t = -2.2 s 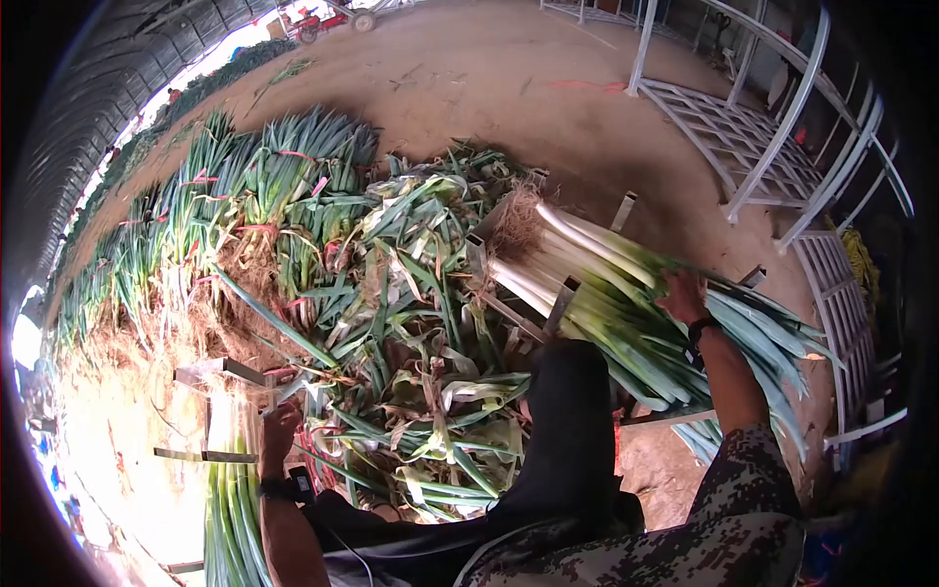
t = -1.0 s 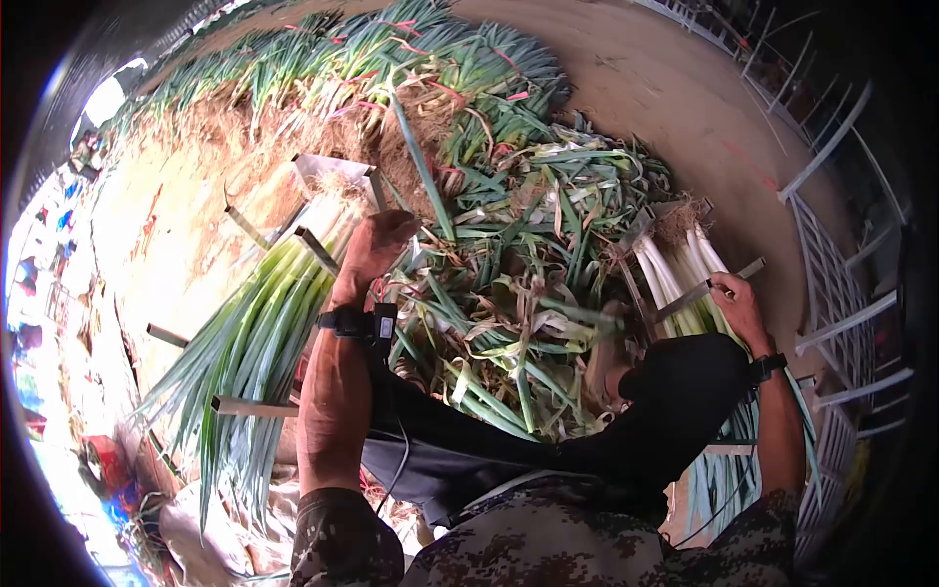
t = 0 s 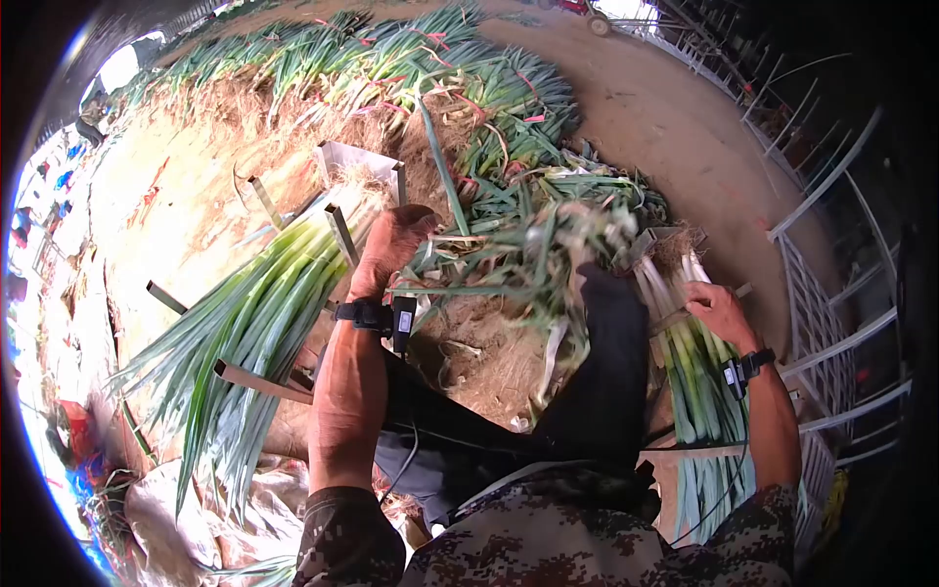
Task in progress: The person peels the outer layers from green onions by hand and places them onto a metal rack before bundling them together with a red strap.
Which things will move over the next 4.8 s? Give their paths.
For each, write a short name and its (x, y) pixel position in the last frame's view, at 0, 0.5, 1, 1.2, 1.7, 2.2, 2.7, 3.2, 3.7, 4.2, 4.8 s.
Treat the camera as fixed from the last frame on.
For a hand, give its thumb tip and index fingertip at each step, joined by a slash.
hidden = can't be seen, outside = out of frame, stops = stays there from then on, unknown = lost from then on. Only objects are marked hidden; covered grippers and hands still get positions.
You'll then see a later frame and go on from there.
long loose green onion leaf: (443, 169) (443, 169) (443, 169) (443, 169) (443, 169) (443, 169) (443, 169) (479, 152) (499, 165) (511, 196) (511, 196)
left hand: (435, 223)/(432, 221) (461, 218)/(457, 212) (488, 218)/(482, 218) (486, 224)/(482, 224) (474, 218)/(459, 216) (501, 208)/(472, 202) (494, 184)/(485, 179) (483, 188)/(473, 175) (486, 184)/(487, 177) (492, 141)/(487, 131) (478, 122)/(475, 106)
right hand: (692, 305)/(688, 287) (691, 268)/(686, 253) (643, 272)/(633, 259) (620, 271)/(608, 258) (570, 295)/(553, 281) (570, 278)/(565, 273) (560, 243)/(554, 243) (564, 247)/(555, 240) (562, 245)/(545, 244) (552, 224)/(542, 221) unknown

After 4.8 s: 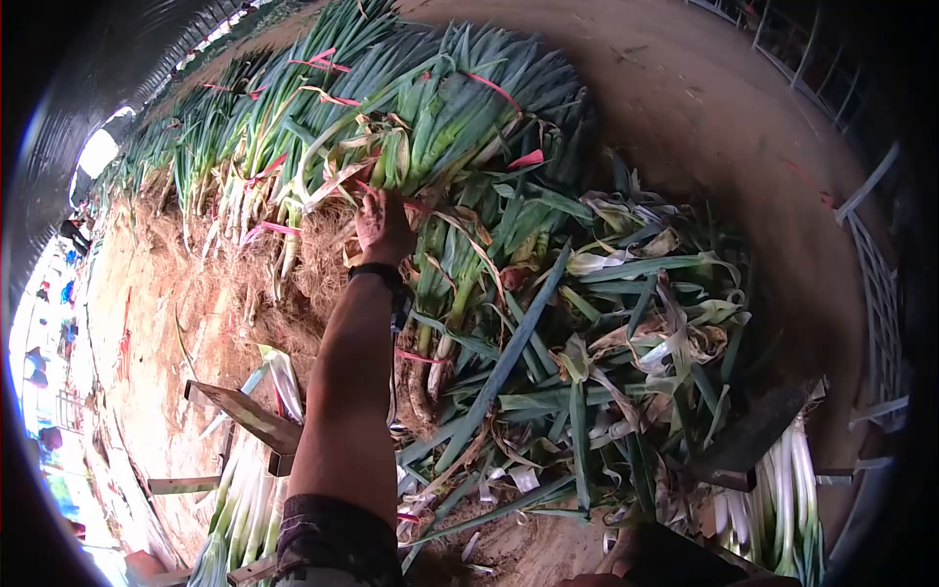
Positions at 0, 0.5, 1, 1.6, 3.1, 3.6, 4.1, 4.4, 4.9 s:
large bundle of unpeeled green onions: (437, 132) (446, 142) (469, 313) (501, 443) stops
red plastic strap: (399, 198) (399, 198) (399, 198) (399, 198) (491, 512) (487, 517) (482, 517) (488, 528) (506, 540)
left hand: (412, 230)/(396, 192) (430, 244)/(421, 234) (517, 499)/(515, 489) (477, 583)/(468, 564) (446, 556)/(450, 542) (456, 549)/(445, 541) (479, 557)/(468, 553) (480, 560)/(475, 562) outside

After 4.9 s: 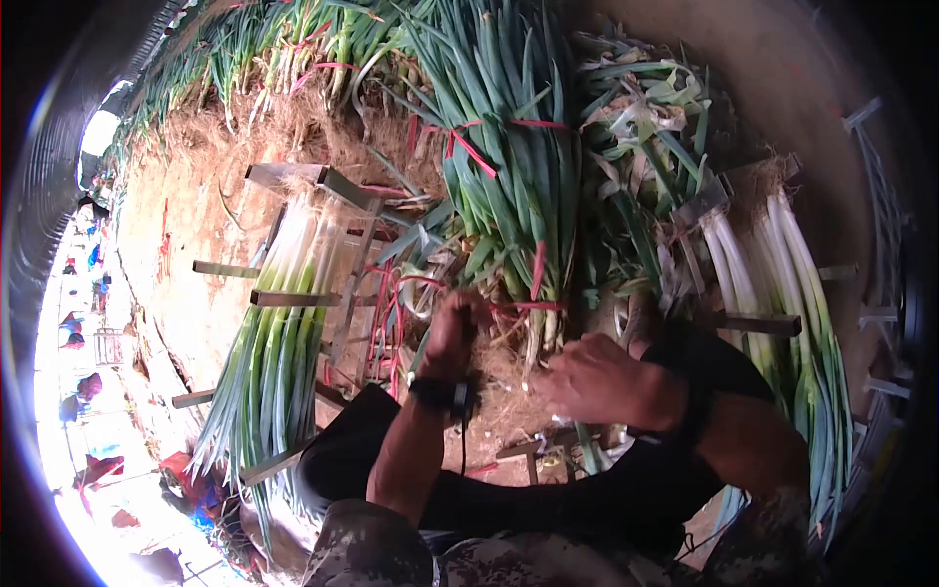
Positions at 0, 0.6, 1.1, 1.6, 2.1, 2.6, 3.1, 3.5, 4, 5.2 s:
red plastic strap: (521, 305) (523, 304) (523, 307) (533, 311) (515, 314) (500, 317) (483, 326) (501, 376) (507, 341) (520, 349)
left hand: (467, 289)/(474, 306) (494, 311)/(478, 317) (484, 309)/(491, 326) (470, 323)/(485, 344) (490, 315)/(496, 344) (488, 320)/(490, 339) (488, 304)/(470, 298) (512, 290)/(502, 285) (508, 288)/(484, 291) (514, 343)/(518, 335)
right hand: (550, 405)/(551, 384) (551, 405)/(543, 383) (553, 403)/(555, 382) (550, 407)/(557, 392) (560, 359)/(570, 340) (499, 346)/(478, 314) (486, 358)/(495, 377) (500, 401)/(512, 413) (496, 425)/(507, 426) (488, 440)/(491, 436)

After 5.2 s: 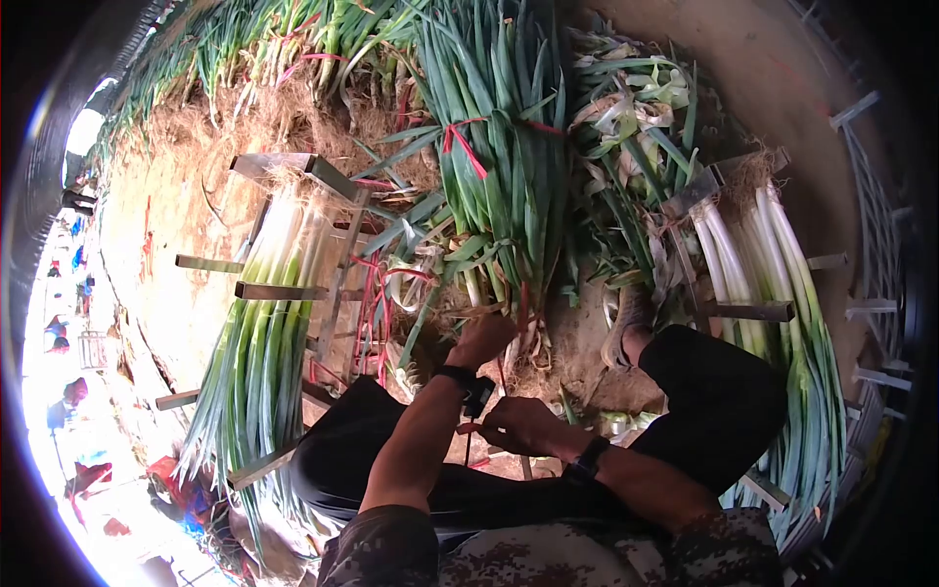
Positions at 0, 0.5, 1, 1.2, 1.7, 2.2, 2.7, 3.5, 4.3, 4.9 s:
red plastic strap: (514, 340) (508, 331) (505, 324) (502, 314) (480, 322) (494, 333) (495, 338) (500, 331) (520, 340) (339, 283)
left hand: (505, 335)/(509, 327) (510, 332)/(514, 318) (506, 315)/(508, 308) (480, 295)/(487, 288) (472, 286)/(479, 290) (483, 317)/(477, 318) (465, 298)/(471, 311) (484, 320)/(490, 332) (450, 300)/(458, 309) (164, 255)/(205, 280)
right hand: (485, 434)/(488, 429) (480, 433)/(480, 427) (480, 427)/(479, 420) (479, 423)/(482, 419) (476, 428)/(496, 431) (467, 433)/(493, 436) (473, 469)/(478, 457) (540, 325)/(549, 332) (563, 386)/(572, 415) (574, 371)/(554, 362)

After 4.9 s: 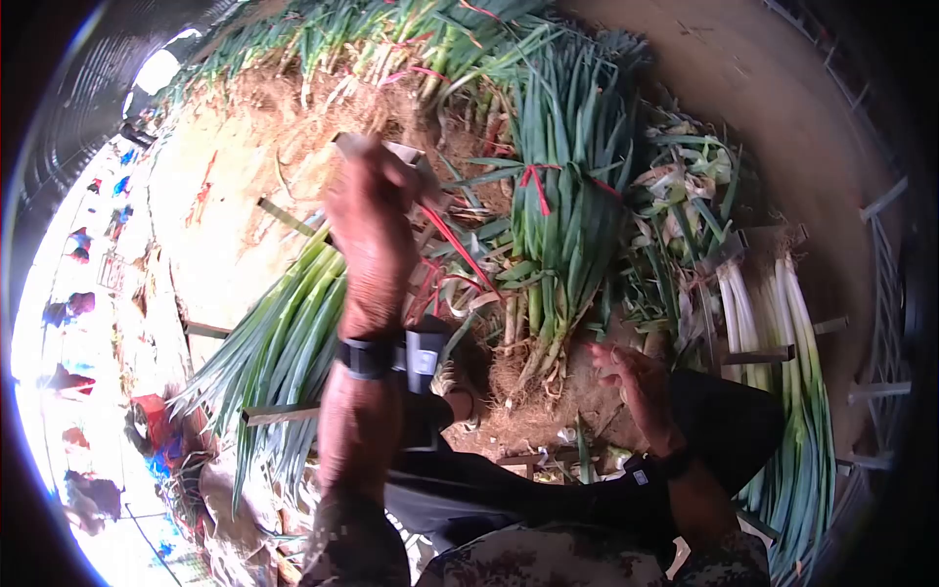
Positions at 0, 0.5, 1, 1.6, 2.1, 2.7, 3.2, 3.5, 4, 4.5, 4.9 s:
red plastic strap: (452, 242) (260, 289) (299, 333) (382, 421) hidden hidden hidden hidden hidden hidden hidden
red plastic strap: (536, 175) (536, 175) (536, 175) (536, 175) (536, 175) (531, 181) (530, 178) (533, 178) (543, 180) (555, 185) (563, 198)
right hand: (618, 353)/(600, 351) (524, 384)/(517, 390) (518, 397)/(520, 403) (533, 402)/(534, 406) (550, 371)/(547, 355) (593, 344)/(603, 338) (570, 299)/(581, 296) (560, 260)/(559, 261) (541, 155)/(543, 159) (533, 165)/(546, 175) (537, 166)/(549, 178)

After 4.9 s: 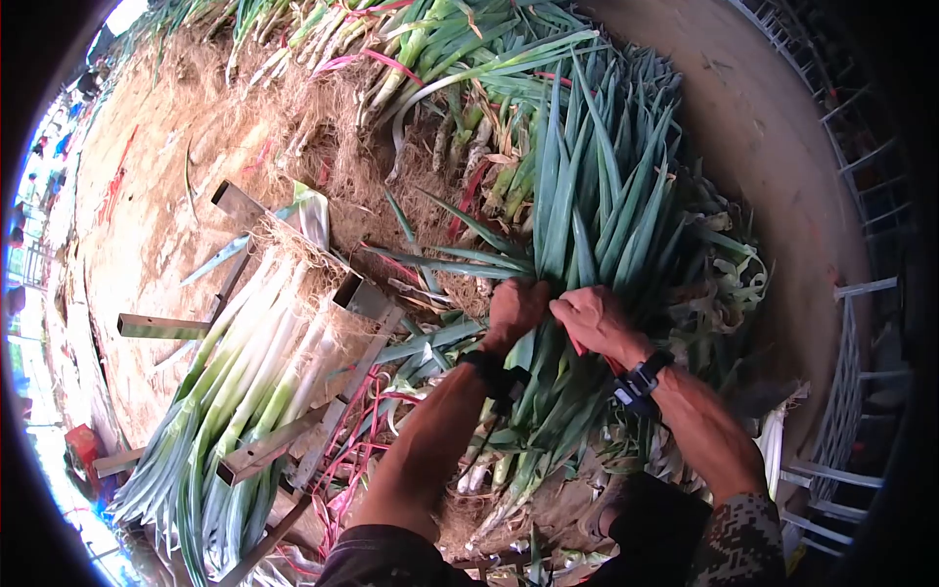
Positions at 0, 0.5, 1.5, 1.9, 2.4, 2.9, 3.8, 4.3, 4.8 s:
large bundle of unpeeled green onions: (580, 308) (580, 308) (580, 308) (580, 308) (580, 308) (580, 308) (550, 320) (541, 307) (586, 216)
red plastic strap: (563, 316) (557, 328) (747, 344) (841, 457) hidden outside hidden hidden hidden
left hand: (539, 287)/(533, 295) (566, 321)/(568, 313) (482, 300)/(481, 299) (701, 429)/(723, 386) unknown
right hand: (554, 304)/(566, 322) (585, 326)/(582, 326) (765, 356)/(765, 379) unknown

